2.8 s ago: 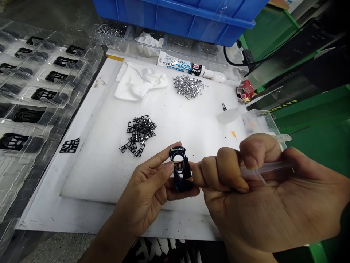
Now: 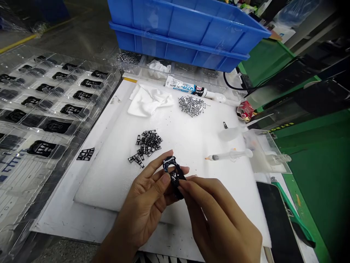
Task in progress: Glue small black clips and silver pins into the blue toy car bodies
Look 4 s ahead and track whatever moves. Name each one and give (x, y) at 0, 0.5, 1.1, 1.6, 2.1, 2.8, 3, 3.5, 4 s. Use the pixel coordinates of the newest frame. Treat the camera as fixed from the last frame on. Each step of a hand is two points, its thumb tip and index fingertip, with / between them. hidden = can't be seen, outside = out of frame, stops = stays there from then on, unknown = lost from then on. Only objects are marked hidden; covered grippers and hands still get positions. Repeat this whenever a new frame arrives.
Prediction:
blue toy car body: (174, 177) (175, 177) (185, 180) (187, 195) (187, 196) (184, 195) (182, 196) (180, 195) (180, 191)
small black clip: (176, 177) (175, 177) (185, 180) hidden hidden hidden hidden hidden hidden
left hand: (168, 171)/(171, 152) (169, 172)/(172, 152) (181, 184)/(178, 168) (172, 196)/(189, 189) (172, 196)/(189, 191) (169, 199)/(183, 188) (168, 201)/(180, 190) (167, 199)/(175, 188) (168, 193)/(174, 185)
right hand: (192, 194)/(183, 183) (190, 193)/(179, 183) (195, 186)/(196, 177) (198, 198)/(200, 191) (196, 196)/(199, 193) (193, 197)/(196, 193) (192, 197)/(195, 193) (191, 196)/(192, 193) (190, 193)/(192, 190)

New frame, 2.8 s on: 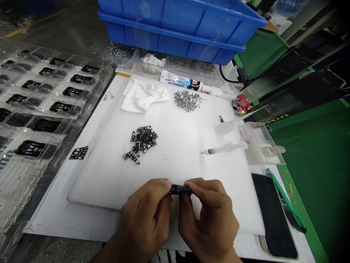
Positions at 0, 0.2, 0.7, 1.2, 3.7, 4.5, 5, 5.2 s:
blue toy car body: (179, 190) (178, 190) (176, 189) (175, 185) (137, 209) (169, 177) (174, 185) (175, 182)
left hand: (165, 194)/(178, 183) (164, 196)/(175, 184) (163, 194)/(170, 183) (164, 189)/(169, 180) (129, 206)/(132, 160) (170, 166)/(172, 154) (179, 176)/(185, 177) (182, 175)/(186, 183)
right hand: (189, 191)/(191, 187) (187, 191)/(189, 187) (187, 190)/(187, 187) (186, 188)/(187, 185) (183, 112)/(187, 107) (184, 108)/(189, 103) unknown

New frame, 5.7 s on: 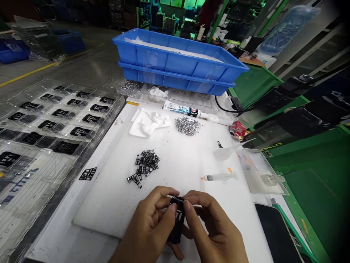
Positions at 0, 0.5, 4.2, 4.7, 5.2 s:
blue toy car body: (176, 219) (173, 225) (164, 203) (163, 204) (165, 207)
left hand: (183, 201)/(183, 197) (177, 202)/(178, 213) (172, 197)/(173, 203) (172, 196)/(172, 202) (172, 196)/(172, 209)
right hand: (187, 202)/(185, 202) (177, 204)/(180, 206) unknown

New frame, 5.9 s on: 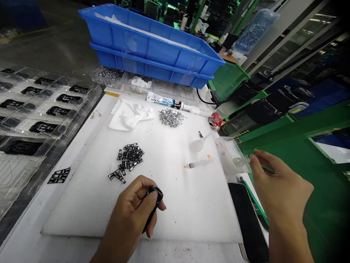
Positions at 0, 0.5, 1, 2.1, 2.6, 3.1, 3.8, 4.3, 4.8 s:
thin metal rod: (245, 158) (227, 169) (196, 189) (185, 188) (234, 171) (273, 158) (233, 180) (225, 177) (267, 163)

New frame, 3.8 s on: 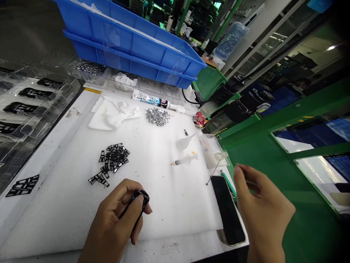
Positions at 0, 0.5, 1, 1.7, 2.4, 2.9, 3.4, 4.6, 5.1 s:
blue toy car body: (136, 205) (136, 205) (137, 205) (140, 208) (147, 198) stops
clear syringe with orange tip: (184, 160) (184, 160) (184, 160) (184, 160) (192, 163) (185, 174) (181, 177) (187, 181) hidden
thin metal rod: (213, 172) (207, 171) (241, 155) hidden hidden (222, 157) stops
left hand: (145, 190)/(147, 204) (146, 192)/(147, 203) (146, 191)/(148, 201) (149, 187)/(143, 183) (142, 187)/(148, 172) (141, 189)/(146, 173) stops
right hand: (234, 170)/(235, 166) (218, 186)/(204, 181) (256, 152)/(257, 151) (220, 168)/(226, 154) (213, 136)/(187, 158) (193, 156)/(180, 172) (192, 157)/(178, 177) (196, 160)/(184, 180) unknown

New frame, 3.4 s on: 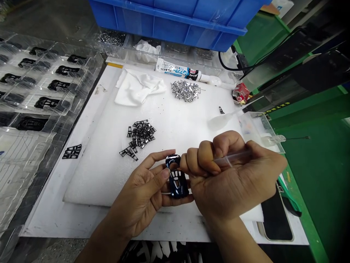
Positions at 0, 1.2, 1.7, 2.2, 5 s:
clear syringe with orange tip: (224, 160) (234, 165) hidden hidden (236, 151)
right hand: (247, 135)/(226, 158) (255, 138)/(238, 162) unknown

